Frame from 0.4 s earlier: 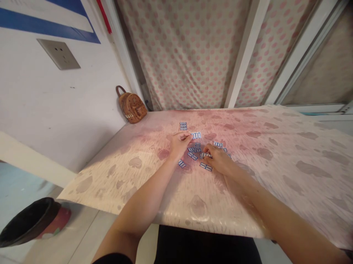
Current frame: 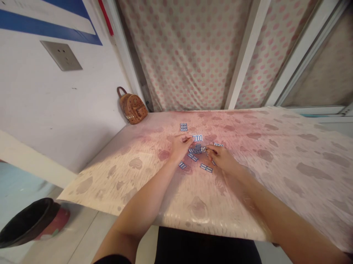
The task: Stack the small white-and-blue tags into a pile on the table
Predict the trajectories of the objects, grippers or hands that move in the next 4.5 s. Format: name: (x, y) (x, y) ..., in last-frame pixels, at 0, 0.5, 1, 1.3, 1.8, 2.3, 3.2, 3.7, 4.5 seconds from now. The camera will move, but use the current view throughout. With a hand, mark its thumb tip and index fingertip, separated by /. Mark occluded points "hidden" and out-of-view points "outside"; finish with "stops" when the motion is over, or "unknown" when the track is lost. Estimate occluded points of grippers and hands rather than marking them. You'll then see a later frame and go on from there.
first stack of white-and-blue tags: (198, 138) (200, 140) (205, 145) (206, 146) (207, 145) (203, 141) (200, 140) (206, 143) (207, 144)
left hand: (196, 138)/(195, 139) (197, 140)/(196, 141) (205, 144)/(203, 145) (207, 145)/(204, 146) (206, 144)/(204, 146) (201, 140)/(199, 142) (198, 140)/(197, 142) (203, 142)/(203, 143) (206, 143)/(204, 145)
right hand: (208, 151)/(203, 153) (210, 147)/(211, 152) (211, 146)/(214, 150) (210, 147)/(212, 150) (209, 149)/(208, 139) (211, 149)/(207, 142) (209, 146)/(208, 149) (211, 145)/(214, 148) (209, 146)/(213, 148)

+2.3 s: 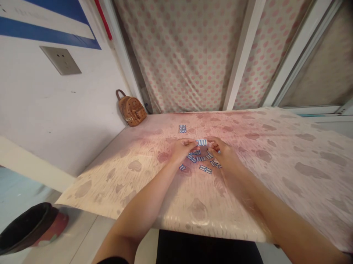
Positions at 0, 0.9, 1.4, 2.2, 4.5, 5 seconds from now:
first stack of white-and-blue tags: (202, 142) (199, 141) (205, 144) (206, 145) (190, 125) (190, 126)
left hand: (200, 142)/(198, 144) (197, 141)/(196, 143) (202, 144)/(202, 145) (204, 145)/(203, 146) (190, 123)/(184, 123) (190, 139)/(191, 135)
right hand: (210, 150)/(206, 143) (207, 147)/(207, 150) (210, 146)/(213, 149) (208, 147)/(212, 149) (232, 144)/(229, 143) (238, 141)/(236, 140)

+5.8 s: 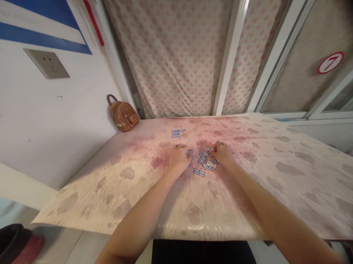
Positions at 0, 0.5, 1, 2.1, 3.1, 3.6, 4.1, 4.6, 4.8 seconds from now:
second stack of white-and-blue tags: hidden (199, 149) (188, 142) (192, 146) (201, 150) (200, 150) (182, 138) stops
left hand: (191, 153)/(192, 151) (198, 150)/(198, 149) (185, 143)/(187, 144) (189, 147)/(190, 147) (199, 150)/(201, 151) (197, 149)/(199, 151) (180, 139)/(181, 140) stops
right hand: (211, 150)/(213, 150) (205, 149)/(204, 147) (205, 159)/(205, 158) (203, 153)/(202, 154) (205, 148)/(207, 151) (204, 148)/(206, 150) (198, 163)/(191, 161) (200, 160)/(192, 160) (193, 163)/(184, 161)

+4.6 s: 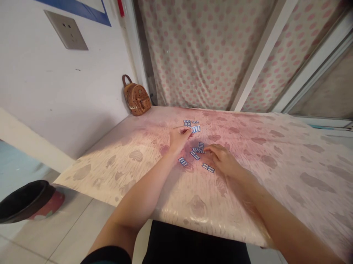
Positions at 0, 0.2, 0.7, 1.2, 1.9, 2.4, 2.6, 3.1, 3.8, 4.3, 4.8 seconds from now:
second stack of white-and-blue tags: (195, 129) (196, 130) (199, 132) (199, 133) (202, 136) (208, 140) (211, 142) (214, 144) stops
white-and-blue tag: hidden hidden hidden hidden (214, 150) (220, 142) (219, 142) hidden hidden hidden hidden
left hand: (192, 130)/(194, 131) (193, 131)/(195, 131) (194, 132)/(197, 133) (195, 133)/(198, 134) (198, 137)/(199, 139) (205, 140)/(204, 140) (208, 142)/(207, 142) (209, 143)/(209, 143) (209, 143)/(209, 139) (212, 143)/(212, 144) (212, 142)/(211, 144)
right hand: (211, 155)/(202, 154) (203, 157)/(193, 154) (211, 156)/(200, 152) (220, 152)/(214, 154) (219, 149)/(218, 153) (225, 143)/(224, 146) (222, 143)/(220, 146) (218, 145)/(216, 148) (216, 144)/(216, 148) (217, 144)/(217, 148) (215, 149)/(212, 142)

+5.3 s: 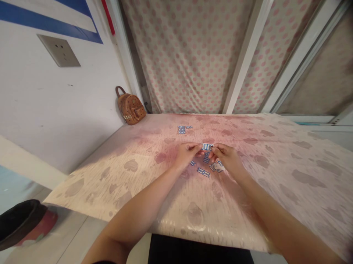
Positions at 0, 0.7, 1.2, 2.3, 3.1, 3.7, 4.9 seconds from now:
second stack of white-and-blue tags: (207, 147) (208, 147) (208, 146) (208, 146) (207, 145) (199, 141) (207, 147)
left hand: (204, 145)/(206, 148) (207, 147)/(206, 150) (206, 146)/(206, 149) (206, 145)/(204, 149) (204, 145)/(204, 147) (196, 140)/(196, 142) (203, 146)/(204, 148)
right hand: (210, 147)/(211, 154) (209, 147)/(209, 153) (207, 149)/(207, 154) (210, 150)/(206, 142) (210, 147)/(212, 154) (208, 156)/(210, 157) (212, 147)/(215, 152)

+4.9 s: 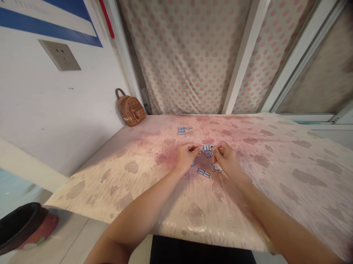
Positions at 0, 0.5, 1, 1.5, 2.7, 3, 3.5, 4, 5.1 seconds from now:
second stack of white-and-blue tags: (207, 147) (208, 148) (206, 147) (207, 148) (195, 137) (194, 138) (194, 138) (196, 139) (205, 149)
white-and-blue tag: (180, 170) (180, 170) (180, 170) (180, 170) (180, 170) (180, 170) (181, 171) (187, 173) (207, 150)
left hand: (203, 147)/(204, 149) (205, 147)/(205, 149) (203, 146)/(203, 148) (204, 148)/(204, 148) (191, 139)/(192, 140) (191, 138)/(191, 139) (191, 138)/(191, 139) (192, 140)/(192, 142) (201, 148)/(202, 149)
right hand: (212, 147)/(215, 152) (211, 147)/(215, 154) (207, 153)/(208, 141) (210, 152)/(204, 143) (204, 160)/(195, 161) (200, 165)/(190, 171) (192, 171)/(185, 179) (189, 176)/(189, 173) (211, 151)/(212, 155)

